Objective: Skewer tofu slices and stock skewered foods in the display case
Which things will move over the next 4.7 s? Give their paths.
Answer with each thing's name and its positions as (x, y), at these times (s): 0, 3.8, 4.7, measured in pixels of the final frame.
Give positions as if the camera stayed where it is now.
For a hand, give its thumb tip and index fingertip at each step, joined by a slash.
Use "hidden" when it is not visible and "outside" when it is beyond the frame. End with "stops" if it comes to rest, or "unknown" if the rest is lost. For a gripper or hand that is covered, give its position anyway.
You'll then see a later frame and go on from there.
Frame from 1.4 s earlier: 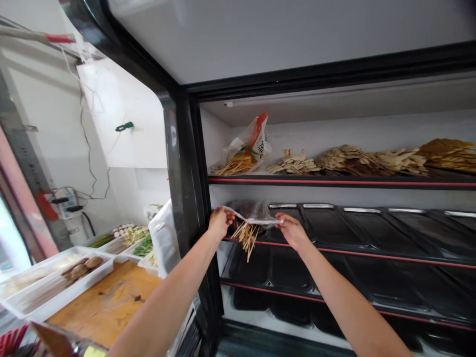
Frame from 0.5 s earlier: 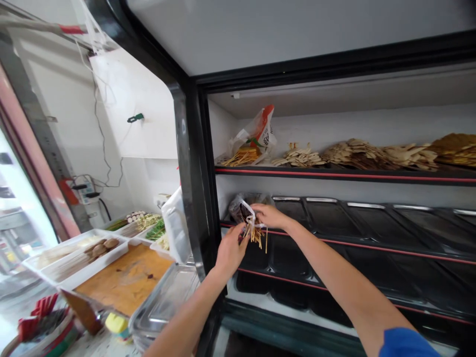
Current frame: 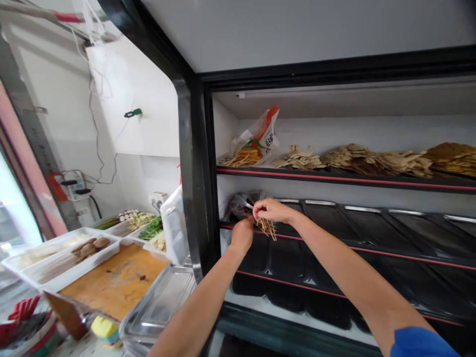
clear plastic bag of skewers: (246, 210) hidden (259, 209)
bunch of pale flat sliced skewers: hidden (316, 246) (324, 210)
right hand: (263, 215)/(258, 220) (366, 268)/(346, 257) (334, 224)/(336, 225)

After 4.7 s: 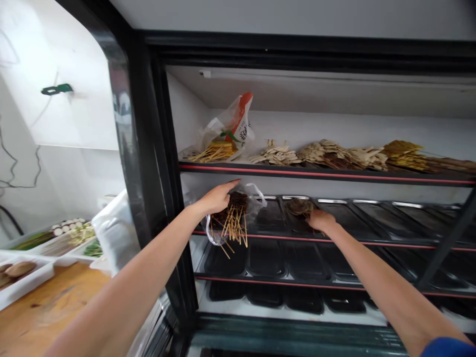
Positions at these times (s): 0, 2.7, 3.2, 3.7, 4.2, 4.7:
clear plastic bag of skewers: (234, 212) (227, 214) (226, 213) (226, 213) (228, 221) (223, 215)
bunch of dark meat skewers: hidden hidden hidden (242, 205) (292, 293) (288, 208)
left hand: (229, 196)/(241, 181) (225, 232)/(234, 224) (217, 224)/(231, 221) (224, 197)/(232, 177) (236, 199)/(251, 183) (237, 230)/(239, 237)
right hand: (310, 221)/(312, 222) (239, 221)/(241, 221) unknown

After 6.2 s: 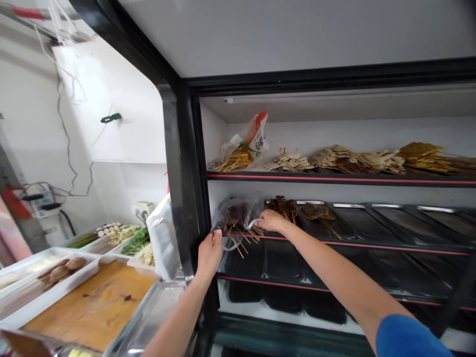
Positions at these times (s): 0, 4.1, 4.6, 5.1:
left hand: (222, 230)/(222, 232) (223, 225)/(224, 227) (221, 227)/(221, 232) (240, 212)/(246, 215)
right hand: (254, 226)/(258, 225) (248, 228)/(235, 221) (235, 221)/(232, 222) (256, 207)/(258, 207)

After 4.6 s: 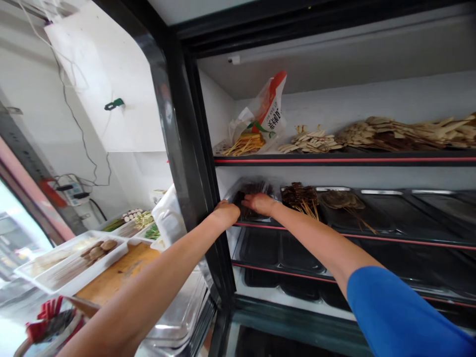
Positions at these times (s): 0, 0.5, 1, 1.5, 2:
left hand: (233, 218)/(234, 222) (253, 201)/(259, 203) (263, 197)/(272, 198) (259, 206)/(262, 203) (258, 215)/(258, 210)
right hand: (248, 210)/(245, 211) (271, 195)/(273, 194) (279, 174)/(277, 179) (277, 212)/(281, 211) unknown

